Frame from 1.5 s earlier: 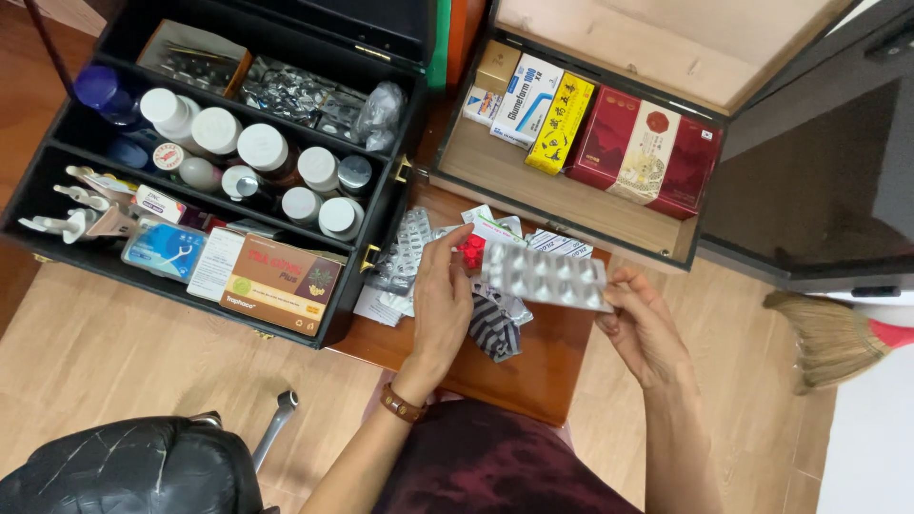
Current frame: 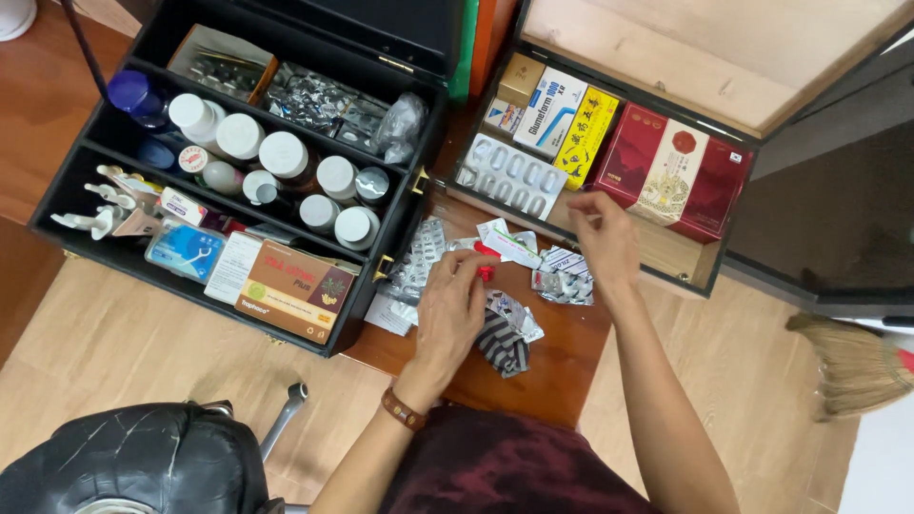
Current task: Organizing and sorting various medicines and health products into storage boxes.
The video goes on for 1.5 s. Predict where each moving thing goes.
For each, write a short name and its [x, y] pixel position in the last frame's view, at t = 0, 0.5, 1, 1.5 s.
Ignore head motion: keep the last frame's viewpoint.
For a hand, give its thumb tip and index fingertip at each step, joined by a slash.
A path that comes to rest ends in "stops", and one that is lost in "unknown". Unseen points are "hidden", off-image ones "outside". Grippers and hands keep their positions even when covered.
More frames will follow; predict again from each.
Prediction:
left hand: [479, 280]/[490, 260] [486, 334]/[497, 303] [494, 336]/[504, 300] [495, 346]/[498, 306]
right hand: [571, 214]/[572, 205] [513, 346]/[529, 312] [517, 330]/[526, 304] [512, 339]/[529, 308]

